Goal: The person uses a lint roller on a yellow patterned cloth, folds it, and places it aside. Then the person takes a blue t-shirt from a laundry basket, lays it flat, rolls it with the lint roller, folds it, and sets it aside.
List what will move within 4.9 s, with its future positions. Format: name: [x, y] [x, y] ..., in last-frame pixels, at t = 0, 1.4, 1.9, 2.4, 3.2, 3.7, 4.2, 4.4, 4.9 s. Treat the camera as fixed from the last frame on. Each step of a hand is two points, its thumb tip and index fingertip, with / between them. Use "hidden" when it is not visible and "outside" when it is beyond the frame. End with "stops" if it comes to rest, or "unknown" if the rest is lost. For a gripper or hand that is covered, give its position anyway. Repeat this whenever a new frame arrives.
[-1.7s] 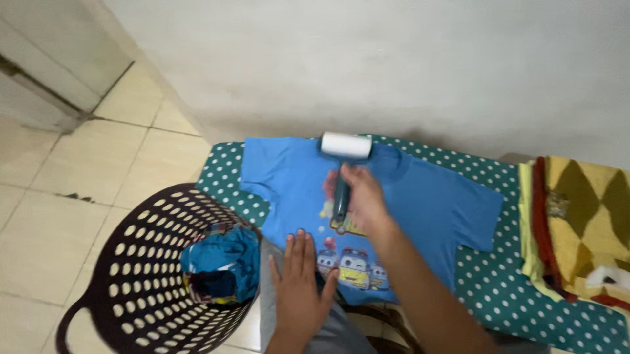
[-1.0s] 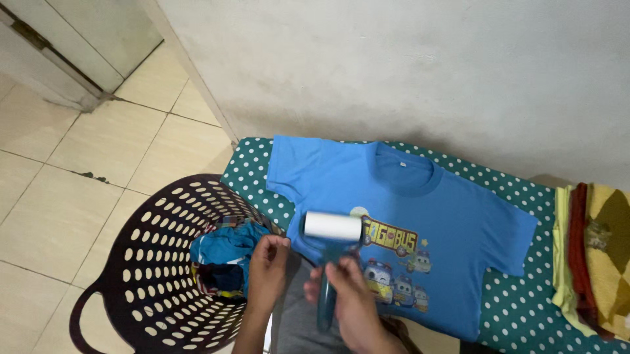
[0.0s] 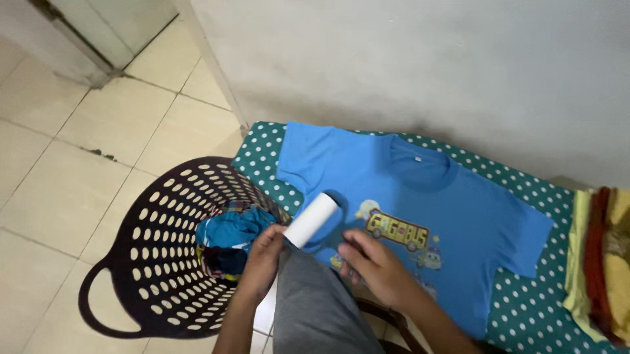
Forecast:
lint roller with teal handle: [319, 226] [360, 197] [482, 235] [303, 152] [312, 156] [344, 154] [328, 115] [336, 142] [276, 145]
blue cartoon-print t-shirt: [399, 228] [401, 232] [400, 235] [403, 218] [400, 215] [396, 225] [396, 225] [396, 225] [407, 226]
left hand: [283, 234]/[291, 237] [297, 192]/[290, 199] [293, 180]/[271, 177] [278, 182]/[271, 182] [280, 186]/[270, 181] [316, 196]/[312, 178] [320, 203]/[302, 174] [312, 215]/[277, 195] [300, 228]/[305, 237]
right hand: [343, 247]/[337, 244] [387, 204]/[384, 202] [540, 237]/[531, 242] [325, 157]/[329, 158] [336, 169]/[340, 166] [378, 180]/[367, 178] [346, 129]/[342, 136] [367, 164]/[359, 165] [299, 160]/[299, 157]

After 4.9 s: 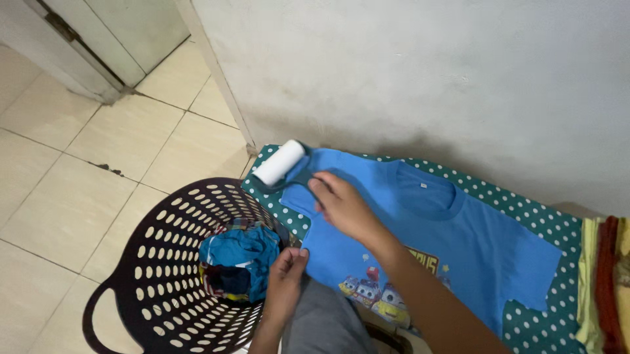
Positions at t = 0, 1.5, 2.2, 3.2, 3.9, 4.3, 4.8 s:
lint roller with teal handle: [286, 169] [398, 245] [496, 251] [505, 196] [542, 235] [477, 288] [510, 201]
blue cartoon-print t-shirt: [413, 256] [420, 274] stops
left hand: [305, 251]/[309, 261] [311, 187]/[286, 161] [325, 204]/[320, 176] [412, 276]/[398, 239] [488, 324]/[488, 283] [444, 346]/[439, 291] [443, 334]/[428, 284]
right hand: [308, 185]/[308, 181] [429, 264]/[426, 253] [530, 264]/[532, 257] [498, 214]/[488, 215] [534, 246]/[524, 249] [476, 321]/[467, 319] [498, 215]/[491, 216]

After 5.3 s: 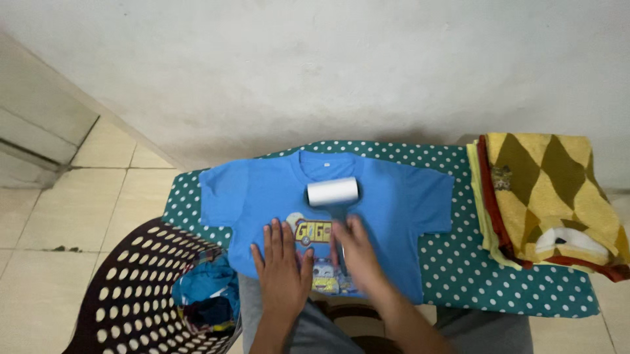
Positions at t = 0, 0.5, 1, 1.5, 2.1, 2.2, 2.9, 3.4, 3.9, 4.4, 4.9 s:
lint roller with teal handle: [335, 201] [358, 239] [462, 222] [440, 145] [439, 138] [426, 140] [403, 175] [462, 190] [417, 166] [425, 226] [446, 309]
blue cartoon-print t-shirt: [325, 228] [325, 228] [325, 228] [337, 222] [344, 203] [343, 204] [337, 190] [356, 210] stops
left hand: [308, 251]/[283, 224] [282, 256]/[259, 230] [254, 230]/[225, 219] [257, 195]/[247, 186] [266, 160]/[247, 155] [268, 157]/[253, 150] [271, 193]/[249, 180] [268, 229]/[254, 214] [361, 233]/[351, 208] [382, 236]/[371, 208] [397, 287]/[396, 278]
right hand: [336, 224]/[335, 229] [385, 266]/[380, 257] [462, 263]/[464, 267] [432, 178]/[445, 178] [431, 167]/[443, 178] [421, 171]/[432, 179] [409, 208]/[417, 206] [451, 230]/[456, 230] [417, 180]/[412, 183] [431, 260]/[421, 270] [482, 324]/[471, 321]

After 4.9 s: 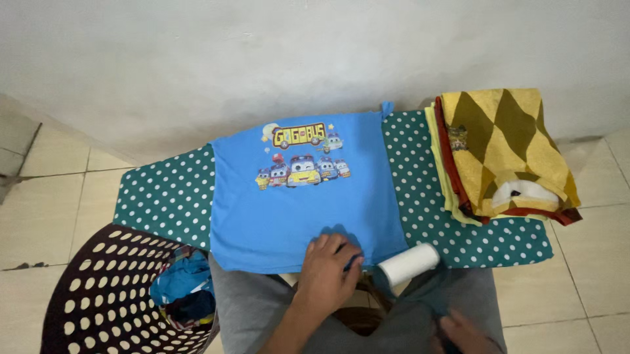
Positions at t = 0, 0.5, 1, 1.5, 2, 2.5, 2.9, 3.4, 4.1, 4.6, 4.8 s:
lint roller with teal handle: [413, 275] [352, 123] [348, 178] [363, 258] [365, 149] [330, 210] [343, 289] [297, 125] [304, 298] [250, 135] [249, 197]
blue cartoon-print t-shirt: [305, 192] [304, 194] [299, 193] [298, 192] [301, 199] [300, 193] [300, 193] [293, 198] [300, 191] stops
left hand: [358, 261]/[357, 253] [222, 154]/[203, 155] [205, 154]/[195, 159] [210, 182]/[194, 181] [216, 221]/[204, 213] [206, 236]/[202, 232] [201, 237]/[201, 238] [209, 242]/[200, 241] [215, 246]/[216, 251] [215, 248]/[222, 252] [213, 249]/[223, 252]
right hand: [446, 284]/[437, 283] [359, 137]/[351, 146] [354, 205]/[346, 213] [378, 296]/[369, 304] [381, 183]/[365, 191] [336, 248]/[326, 256] [365, 331]/[353, 336] [297, 144]/[286, 155] [339, 330]/[324, 319] [245, 150]/[241, 162] [249, 231]/[245, 240]

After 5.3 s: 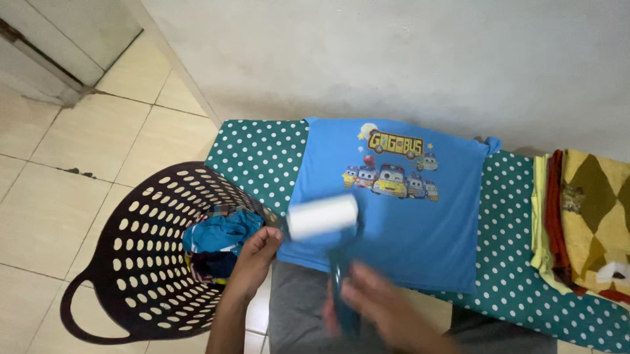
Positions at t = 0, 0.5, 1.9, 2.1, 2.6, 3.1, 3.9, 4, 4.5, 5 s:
lint roller with teal handle: [326, 230] [324, 182] [510, 288] [421, 219] [383, 207] [514, 241] [407, 171] [456, 184] [451, 158] [365, 137]
left hand: [278, 235]/[285, 240] [279, 244]/[282, 235] [274, 230]/[276, 237] [286, 218]/[280, 229] [279, 218]/[276, 227] [290, 211]/[280, 217] [298, 178]/[292, 182] [299, 177]/[293, 181] [312, 165]/[312, 144] [299, 156]/[289, 142]
right hand: [350, 289]/[339, 291] [318, 214]/[313, 223] [575, 308]/[563, 312] [489, 259]/[467, 250] [423, 218]/[417, 213] [573, 246]/[576, 252] [445, 171]/[441, 174] [496, 184]/[493, 188] [516, 155]/[508, 158] [401, 137]/[396, 137]

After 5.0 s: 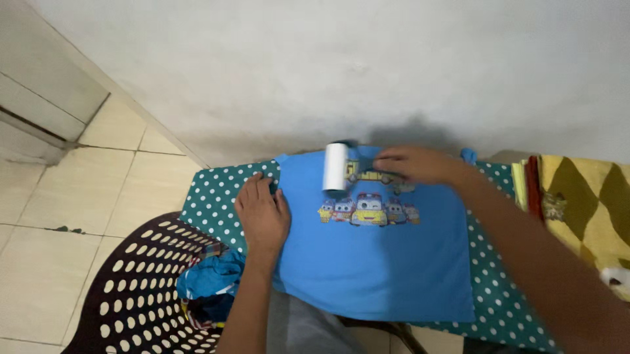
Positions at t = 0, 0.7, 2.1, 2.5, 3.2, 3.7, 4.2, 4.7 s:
lint roller with teal handle: [344, 167] [399, 241] [304, 273] [443, 303] [454, 310] [462, 158] [427, 307] [448, 147]
left hand: [279, 193]/[268, 180] [321, 232]/[307, 208] [274, 278]/[279, 268] [260, 284]/[265, 287] outside/[448, 340] outside/[442, 348] [399, 338]/[401, 313] [399, 334]/[402, 316]
right hand: [378, 165]/[375, 164] [456, 257]/[443, 249] [334, 283]/[334, 265] [499, 328]/[501, 318] [462, 347]/[445, 348] [465, 160]/[451, 167] outside/[420, 340] [447, 158]/[437, 163]

